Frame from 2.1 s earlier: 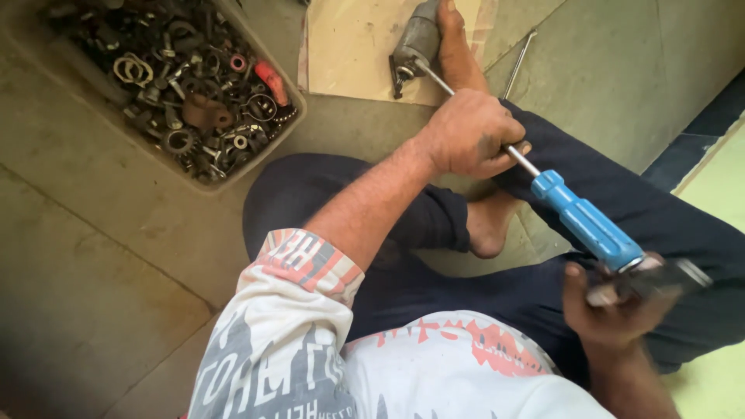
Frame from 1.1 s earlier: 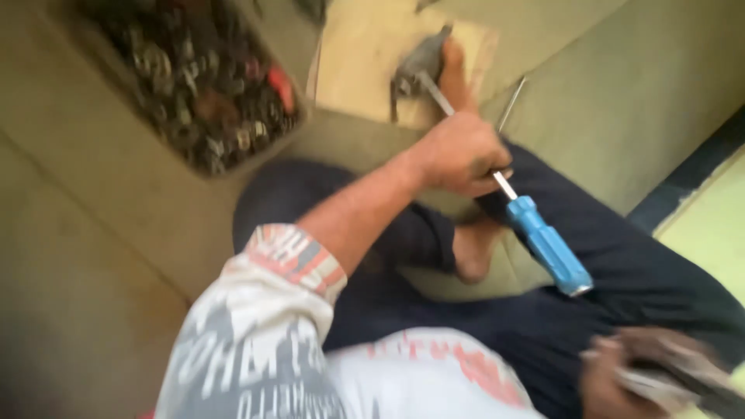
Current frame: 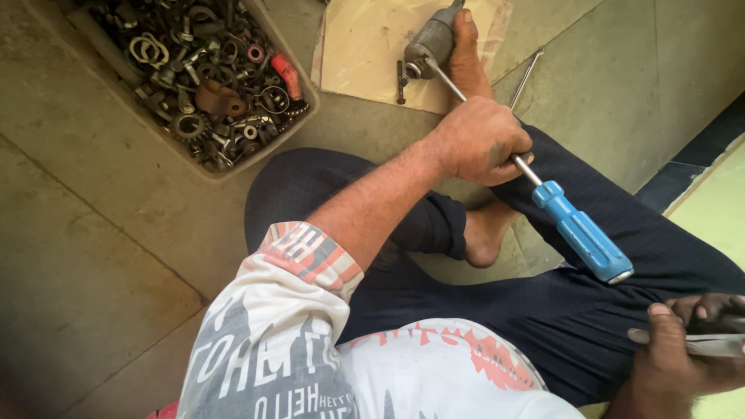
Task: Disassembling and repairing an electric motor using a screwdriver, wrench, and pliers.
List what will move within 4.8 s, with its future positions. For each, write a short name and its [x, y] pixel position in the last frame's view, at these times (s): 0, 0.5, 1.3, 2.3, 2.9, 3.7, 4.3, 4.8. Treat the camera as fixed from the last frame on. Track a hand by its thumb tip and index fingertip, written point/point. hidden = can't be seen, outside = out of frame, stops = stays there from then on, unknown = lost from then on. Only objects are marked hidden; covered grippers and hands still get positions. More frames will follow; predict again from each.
metal pliers: [701, 340] [697, 343] [668, 319] [672, 315] [618, 290] [712, 349] [700, 339] [698, 342]
left hand: [528, 162]/[507, 156] [527, 161]/[507, 155] [510, 169]/[503, 161] [511, 166]/[502, 159] [522, 160]/[501, 152] [515, 167]/[500, 158] [523, 153]/[507, 150] [525, 158]/[512, 151]
right hand: [653, 308]/[717, 311] [642, 310]/[712, 312] [601, 297]/[658, 293] [602, 293]/[663, 284] [565, 277]/[630, 278] [661, 301]/[728, 311] [646, 306]/[721, 304] [645, 305]/[717, 303]

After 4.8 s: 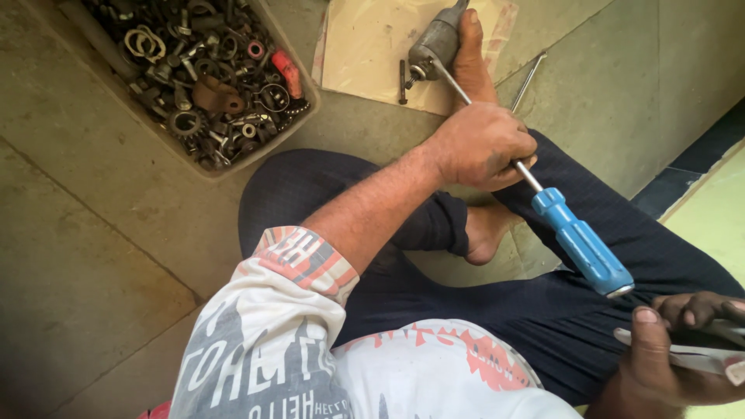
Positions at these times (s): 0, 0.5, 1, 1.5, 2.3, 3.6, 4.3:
long blue-handled screwdriver: [547, 201] [601, 180] [602, 178] [605, 176] [600, 178] [595, 183] [596, 177]
metal pliers: [696, 351] [692, 341] [685, 338] [689, 338] [692, 303] [713, 339] [707, 335]
left hand: [528, 167]/[515, 159] [567, 171]/[547, 139] [568, 170]/[547, 136] [573, 170]/[547, 136] [570, 166]/[544, 133] [564, 175]/[545, 140] [566, 167]/[542, 134]
right hand: [644, 314]/[716, 313] [644, 307]/[715, 306] [640, 296]/[711, 302] [642, 298]/[713, 303] [625, 278]/[712, 279] [667, 303]/[735, 308] [655, 302]/[734, 304]

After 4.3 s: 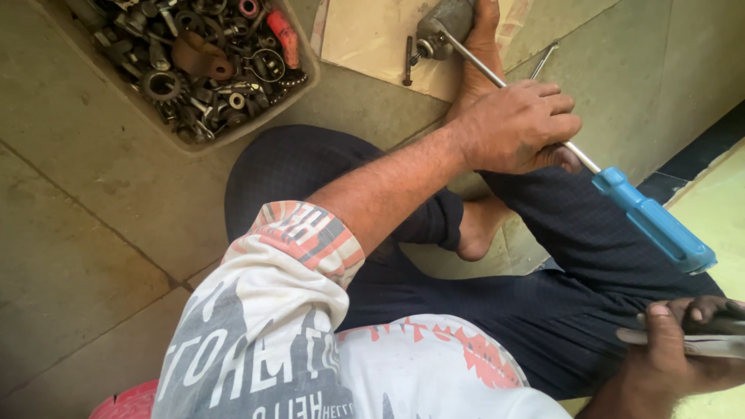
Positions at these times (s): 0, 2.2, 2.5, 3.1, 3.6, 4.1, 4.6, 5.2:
long blue-handled screwdriver: [607, 180] [613, 191] [614, 183] [615, 179] [617, 176] [621, 168] [612, 178] [620, 175]
metal pliers: [701, 340] hidden [725, 364] [721, 365] [722, 361] [716, 354] stops
left hand: [577, 168]/[555, 134] [584, 179]/[562, 142] [587, 173]/[561, 138] [588, 172]/[559, 136] [590, 171]/[560, 134] stops

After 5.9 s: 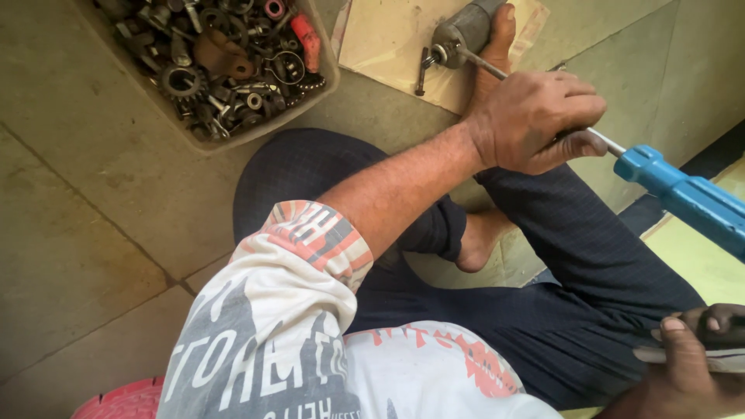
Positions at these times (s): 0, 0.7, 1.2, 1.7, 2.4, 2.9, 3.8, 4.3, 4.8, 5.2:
long blue-handled screwdriver: [634, 162] [621, 185] [615, 179] [614, 177] [612, 171] [616, 172] [621, 166] [622, 159] [628, 155] [611, 195]
metal pliers: [714, 351] [714, 341] [714, 340] [714, 341] [715, 338] [717, 337] [720, 340] [728, 292] outside outside
left hand: [603, 157]/[574, 126] [611, 161]/[570, 137] [605, 155]/[568, 131] [603, 154]/[567, 131] [603, 146]/[564, 126] [604, 148]/[568, 125] [607, 143]/[568, 122] [613, 137]/[569, 121] [617, 133]/[570, 116] [605, 158]/[570, 141]
right hand: [664, 318]/[716, 322] [665, 315]/[711, 319] [660, 315]/[714, 318] [659, 314]/[722, 313] [661, 315]/[711, 317] [664, 312]/[736, 300] [667, 309]/outside [655, 280]/[726, 273] [682, 306]/[742, 297] [680, 300]/[738, 292]

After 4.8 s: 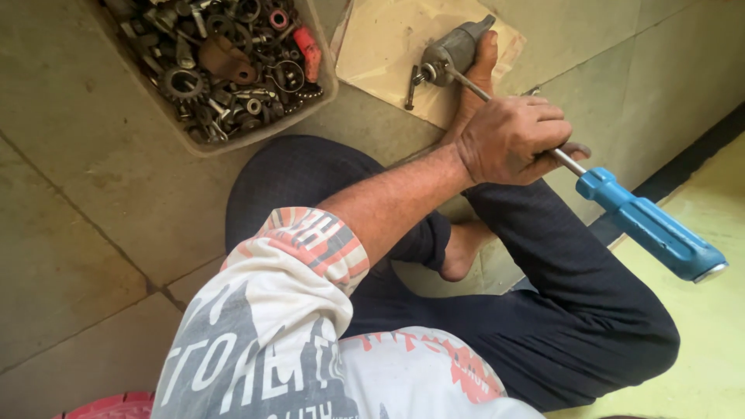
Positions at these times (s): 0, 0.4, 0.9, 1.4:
long blue-handled screwdriver: [594, 183] [580, 217] [587, 186] [591, 176]
metal pliers: [701, 350] [721, 385] stops
left hand: [585, 163]/[546, 146] [575, 184]/[546, 168] [581, 162]/[548, 149] [585, 152]/[545, 142]
right hand: [638, 322]/[687, 314] [637, 315]/[684, 309] [673, 353]/[697, 363] [672, 361]/[689, 367]

